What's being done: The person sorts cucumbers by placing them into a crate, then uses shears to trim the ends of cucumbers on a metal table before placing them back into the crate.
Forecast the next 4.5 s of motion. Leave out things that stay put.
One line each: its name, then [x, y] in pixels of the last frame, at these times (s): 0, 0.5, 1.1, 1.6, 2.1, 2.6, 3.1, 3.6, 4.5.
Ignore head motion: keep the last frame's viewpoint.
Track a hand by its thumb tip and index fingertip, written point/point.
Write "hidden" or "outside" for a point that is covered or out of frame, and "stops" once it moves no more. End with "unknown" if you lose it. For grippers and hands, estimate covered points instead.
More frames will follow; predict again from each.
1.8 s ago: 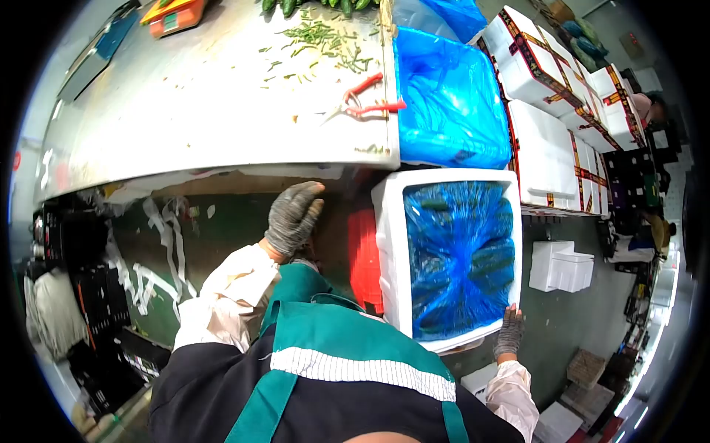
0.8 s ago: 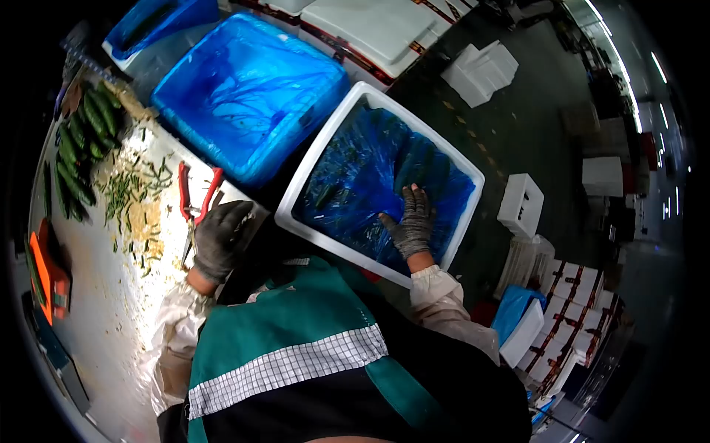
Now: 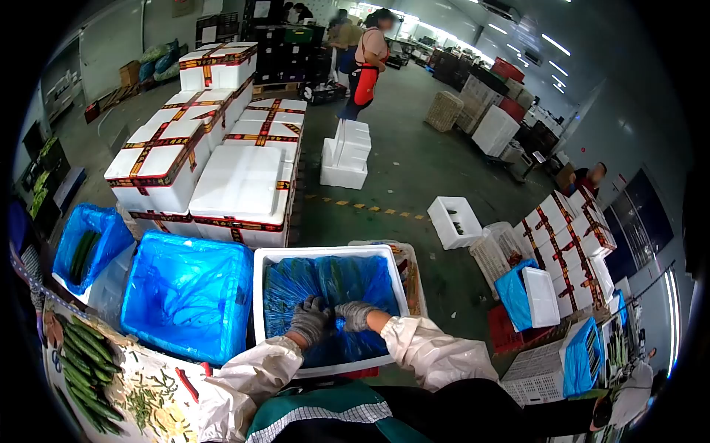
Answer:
left hand: [333, 328]/[330, 309] [339, 319]/[334, 309] [334, 323]/[326, 315] [325, 326]/[321, 314] [328, 319]/[321, 310] [292, 296]/[282, 292] [233, 280]/[231, 267] [146, 262]/[150, 259] [312, 314]/[304, 296]
right hand: [345, 326]/[337, 317] [349, 317]/[350, 313] [351, 299]/[355, 299] [372, 317]/[372, 305] [359, 324]/[358, 305] [399, 296]/[402, 289] [423, 287]/[421, 282] [476, 300]/[476, 301] [387, 322]/[400, 305]

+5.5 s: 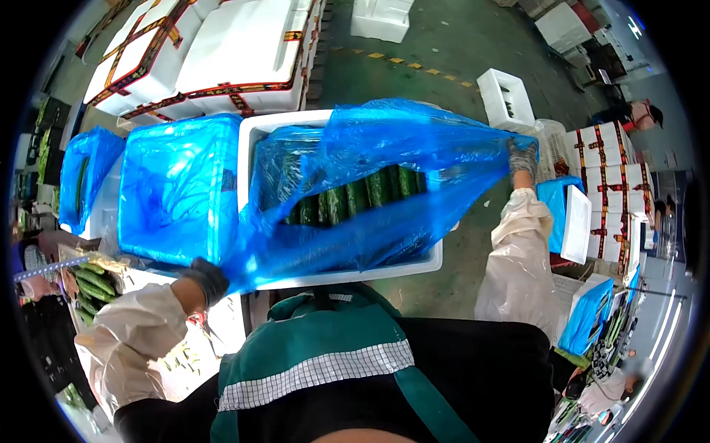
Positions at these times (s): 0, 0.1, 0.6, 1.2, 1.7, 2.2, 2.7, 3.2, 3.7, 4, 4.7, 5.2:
blue plastic liner bag: [349, 183] [347, 190] [356, 192] [326, 182] [318, 189] [314, 181] [333, 181] [332, 182] [344, 191] [340, 199] [341, 191] [339, 193]
left hand: [209, 295]/[207, 290] [213, 304]/[210, 293] [342, 189]/[327, 153] [197, 80]/[196, 85] [220, 104]/[215, 97] [227, 181]/[231, 161] [272, 187]/[265, 139] [263, 240]/[259, 241] [308, 256]/[312, 245] [254, 283]/[252, 277] [265, 295]/[258, 271] [262, 290]/[253, 267]
right hand: [509, 138]/[534, 145] [500, 140]/[517, 143] [460, 158]/[484, 131] [445, 135]/[460, 126] [433, 126]/[447, 118] [437, 205]/[431, 206] [430, 210]/[465, 171] [400, 266]/[401, 246] [391, 314]/[389, 301] [388, 315]/[389, 298] [395, 275]/[395, 267] [449, 267]/[438, 269]

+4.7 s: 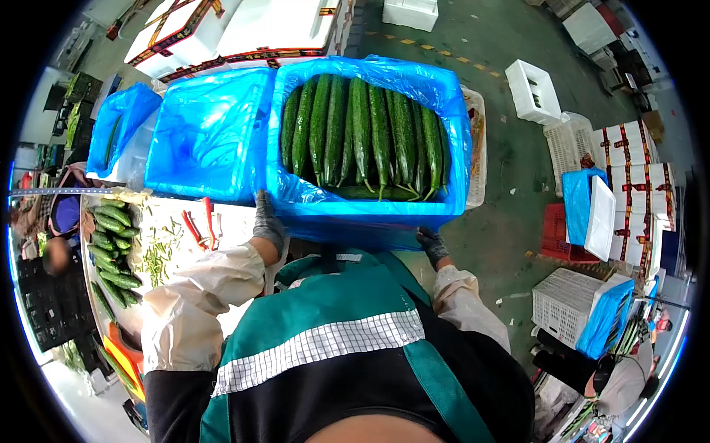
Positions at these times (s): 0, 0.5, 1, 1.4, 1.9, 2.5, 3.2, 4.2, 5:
bunch of green cucumbers: [399, 137] [399, 137] [399, 137] [395, 136] [393, 129] [392, 124] [394, 123] [367, 152] [161, 342]
left hand: [281, 234]/[278, 210] [279, 230]/[273, 206] [308, 199]/[292, 191] [371, 160]/[350, 155] [383, 153]/[365, 155] [395, 115]/[391, 134] [396, 128]/[375, 132] [359, 190]/[328, 191] [177, 353]/[181, 347]
right hand: [416, 235]/[417, 228] [472, 228]/[461, 230] [430, 169]/[448, 176] [429, 155]/[439, 179] [433, 137]/[434, 168] [425, 133]/[414, 144] [427, 134]/[417, 140] [410, 202]/[415, 182] [163, 339]/[173, 334]

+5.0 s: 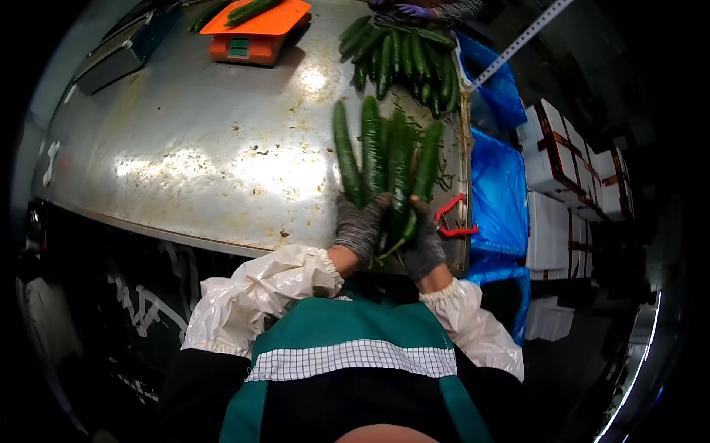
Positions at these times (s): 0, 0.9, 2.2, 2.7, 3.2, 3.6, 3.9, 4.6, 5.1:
bunch of green cucumbers: [386, 161] [298, 132] [315, 131] stops
bunch of green cucumbers: [495, 303] [495, 303] [495, 303] [495, 303] [496, 309] [495, 310] [496, 312] [496, 314] [504, 317]
left hand: [388, 196]/[375, 189] [329, 142]/[336, 167] [491, 304]/[490, 290] [481, 315]/[480, 294] [486, 309]/[484, 284] [488, 307]/[471, 301] [492, 318]/[482, 305] [495, 326]/[488, 308] [497, 323]/[488, 311]
right hand: [421, 194]/[401, 191] [336, 135]/[349, 127] [475, 355]/[469, 354] [477, 339]/[464, 341] [475, 335]/[459, 342] [481, 338]/[467, 337] [486, 334]/[470, 333] [466, 330]/[464, 327] [498, 325]/[487, 324]

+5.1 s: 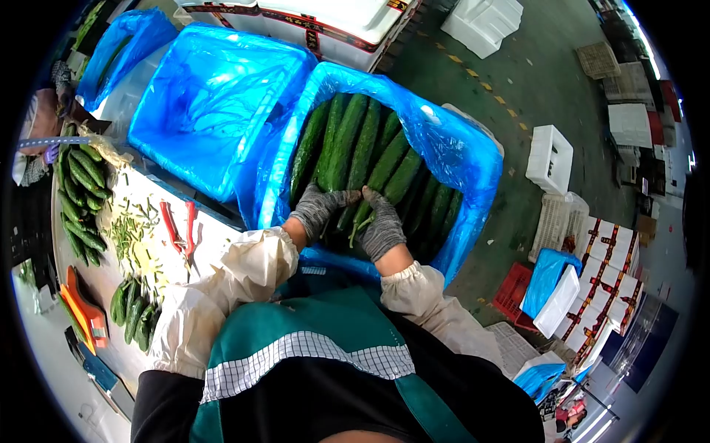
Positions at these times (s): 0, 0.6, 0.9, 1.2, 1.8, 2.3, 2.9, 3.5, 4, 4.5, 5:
bunch of green cucumbers: [364, 161] [383, 169] [381, 184] [365, 205] [98, 334] [161, 386] [152, 353] [149, 354] [142, 355] [140, 336] [140, 336]
left hand: [357, 190]/[343, 179] [371, 223]/[338, 199] [374, 246]/[346, 210] [346, 269]/[320, 224] [147, 363]/[133, 353] [179, 373]/[188, 375] [158, 327]/[167, 328] [145, 334]/[162, 324] [139, 348]/[152, 322] [154, 331]/[178, 330] [277, 265]/[274, 254]
right hand: [365, 185]/[364, 188] [378, 206]/[357, 204] [365, 252]/[367, 229] [363, 246]/[366, 229] [162, 348]/[141, 340] [174, 377]/[178, 370] [151, 334]/[151, 321] [137, 327]/[122, 305] [135, 245]/[130, 232] [433, 232]/[432, 229] [331, 230]/[342, 202]

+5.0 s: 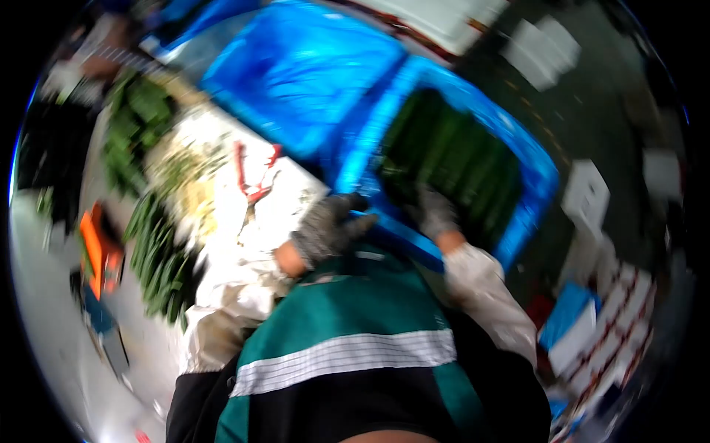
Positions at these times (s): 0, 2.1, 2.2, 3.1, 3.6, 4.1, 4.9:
bunch of green cucumbers: [419, 144] [425, 143] [428, 143] [420, 142] [432, 145] [439, 139] [241, 121]
left hand: [368, 218]/[363, 209] [407, 220]/[422, 205] [410, 222]/[419, 204] [384, 165]/[383, 172] [416, 181]/[410, 173] [428, 168]/[406, 174] [213, 253]/[218, 238]
right hand: [407, 208]/[420, 184] [418, 197]/[402, 193] [398, 219]/[396, 201] [410, 177]/[404, 191] [454, 170]/[421, 163] [429, 179]/[417, 174] [304, 222]/[294, 210]

